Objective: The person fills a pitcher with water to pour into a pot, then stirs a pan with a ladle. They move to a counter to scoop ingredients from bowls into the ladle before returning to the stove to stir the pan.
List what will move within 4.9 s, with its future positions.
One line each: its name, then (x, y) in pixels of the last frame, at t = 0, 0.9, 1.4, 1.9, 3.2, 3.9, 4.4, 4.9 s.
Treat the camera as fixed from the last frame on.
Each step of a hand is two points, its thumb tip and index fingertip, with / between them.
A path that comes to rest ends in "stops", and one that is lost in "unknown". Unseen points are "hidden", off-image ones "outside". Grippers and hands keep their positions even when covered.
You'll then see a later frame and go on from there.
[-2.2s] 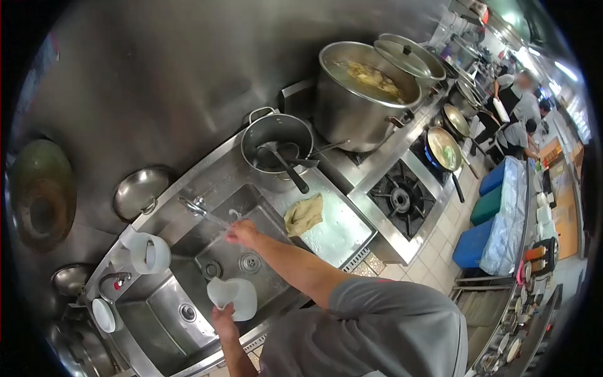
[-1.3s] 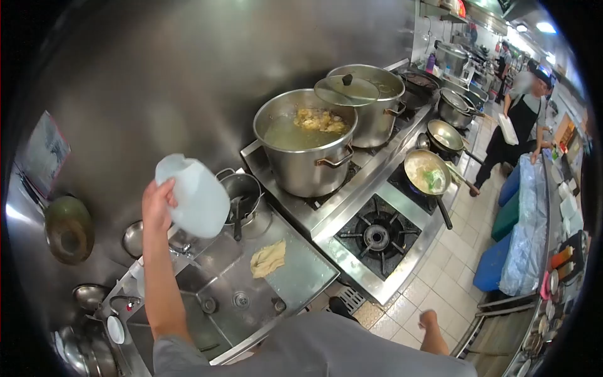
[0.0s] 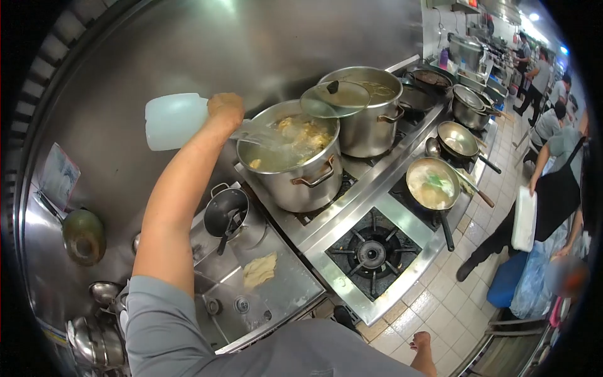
translucent white plastic pitcher: (179, 121) (229, 282) (240, 291) stops
left hand: (230, 112)/(230, 111) (215, 272)/(214, 272) (233, 299)/(230, 297) (197, 337)/(200, 334) (230, 319)/(223, 313) outside outside (264, 364)/(264, 363)
right hand: (415, 336)/(412, 336) (376, 348)/(381, 347) (254, 317)/(260, 311) (189, 266)/(187, 267) (415, 354)/(413, 356) (425, 345)/(424, 346) (417, 326)/(416, 325) (417, 348)/(416, 348)

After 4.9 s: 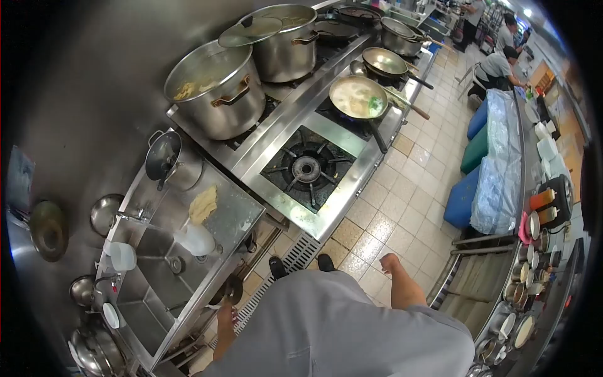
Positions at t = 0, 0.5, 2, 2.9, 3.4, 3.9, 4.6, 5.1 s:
left hand: (231, 304)/(232, 305) (236, 304)/(237, 305) stops
right hand: (380, 266)/(379, 266) (378, 260)/(378, 259) (381, 254)/(381, 255) (379, 254)/(378, 253) (379, 252)/(380, 252) (384, 260)/(384, 260) (378, 251)/(379, 252) (378, 257)/(378, 256)

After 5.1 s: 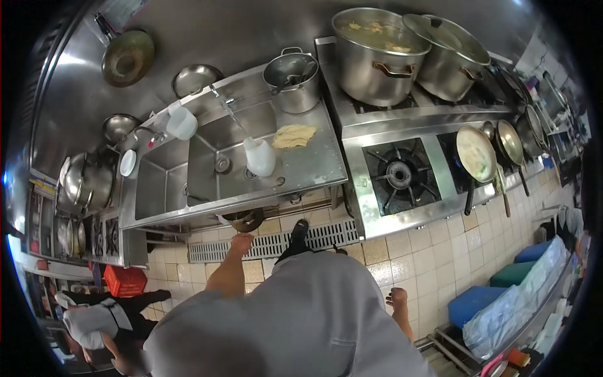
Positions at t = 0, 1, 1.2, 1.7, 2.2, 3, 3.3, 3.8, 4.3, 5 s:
translucent white plastic pitcher: (259, 156) (259, 156) (259, 156) (259, 156) (231, 113) (319, 19) (324, 17) outside outside (245, 162)
left hand: (251, 237)/(252, 241) (244, 168)/(246, 167) (246, 160)/(244, 159) (255, 145)/(258, 149) (221, 94)/(219, 95) outside (353, 8)/outside (359, 8)/(362, 5) outside (240, 147)/(234, 150)
right hand: (392, 290)/(391, 289) (396, 283)/(394, 283) (387, 283)/(386, 283) (359, 303)/(356, 304) (379, 290)/(376, 289) (370, 314)/(369, 313) (373, 316)/(373, 315) (375, 313)/(375, 312) (380, 304)/(380, 304) (403, 274)/(400, 274)

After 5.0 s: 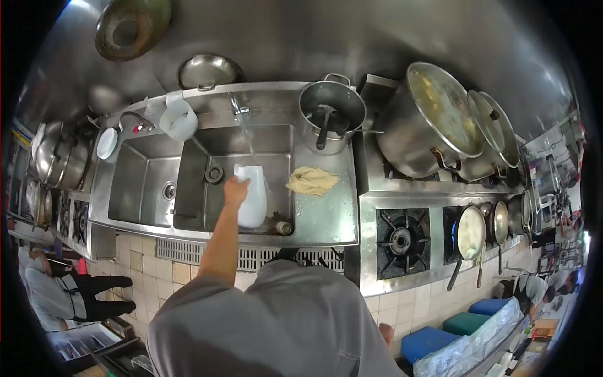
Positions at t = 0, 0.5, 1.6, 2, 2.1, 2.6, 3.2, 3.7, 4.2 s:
translucent white plastic pitcher: (251, 196) (263, 181) (276, 188) stops
steel ladle with wooden handle: (484, 245) (484, 245) (484, 245) (484, 245) (484, 245) (488, 240) (493, 248) (493, 269) (499, 267)
left hand: (249, 180)/(241, 179) (258, 189)/(250, 186) (415, 258)/(419, 251) (438, 248)/(441, 243) (430, 250)/(433, 245) (372, 333)/(367, 331) (399, 312)/(392, 308) (374, 343)/(370, 343) (388, 326)/(380, 323)
right hand: (379, 325)/(377, 325) (358, 342)/(357, 341) (383, 364)/(381, 364) (449, 336)/(445, 334) (466, 318)/(462, 316) (488, 271)/(483, 274) (497, 278)/(499, 272) (500, 286)/(498, 287) (503, 290)/(500, 290)

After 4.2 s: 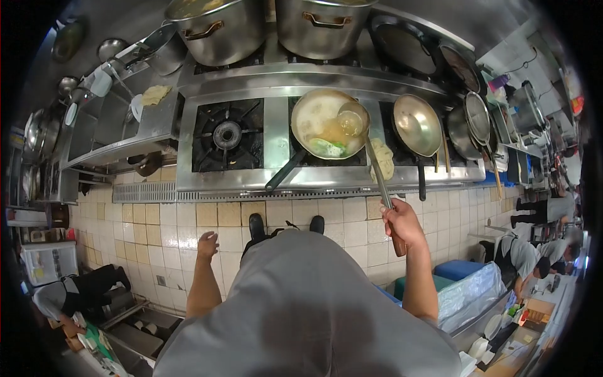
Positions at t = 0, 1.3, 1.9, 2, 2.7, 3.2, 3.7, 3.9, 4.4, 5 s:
steel ladle with wooden handle: (374, 165) (357, 164) (351, 153) (351, 154) (364, 155) (357, 171) (336, 183) (326, 185) (320, 180) (328, 162)
green leafy vegetable: (328, 147) (330, 123) (323, 111) (324, 111) (343, 110) (351, 123) (328, 129) (318, 139) (309, 135) (320, 103)
left hand: (216, 236)/(214, 234) (216, 244)/(215, 243) (213, 241)/(211, 240) (214, 242)/(212, 241) (219, 240)/(216, 238) (229, 228)/(227, 227) (246, 215)/(246, 210) (234, 218)/(233, 214) (209, 224)/(208, 223) (210, 217)/(209, 215)
right hand: (384, 208)/(381, 209) (376, 202)/(364, 197) (375, 198)/(361, 192) (374, 198)/(359, 191) (380, 199)/(367, 192) (354, 208)/(348, 202) (322, 224)/(326, 227) (318, 235)/(324, 234) (317, 220)/(313, 215) (331, 201)/(316, 190)

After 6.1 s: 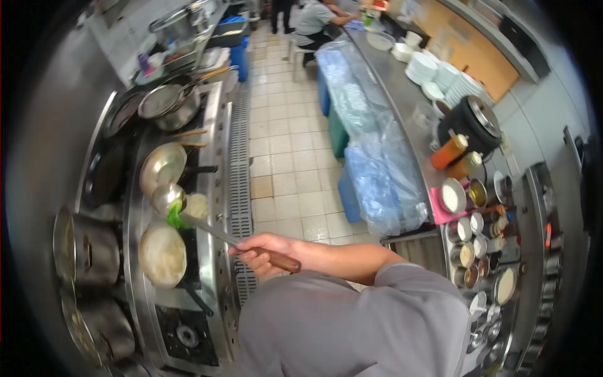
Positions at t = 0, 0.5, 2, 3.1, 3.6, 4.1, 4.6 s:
steel ladle with wooden handle: (219, 234) (428, 105) (300, 118) (176, 285) (179, 296) (177, 321) (162, 336)
green leafy vegetable: (175, 217) (423, 76) hidden hidden hidden hidden hidden
left hand: (250, 331)/(246, 331) (256, 273)/(252, 273) (279, 321)/(275, 323) outside outside outside outside
right hand: (243, 246)/(237, 253) (424, 127)/(423, 130) (305, 157)/(307, 149) (195, 286)/(198, 287) (200, 307)/(197, 299) (191, 328)/(186, 314) (189, 351)/(179, 338)

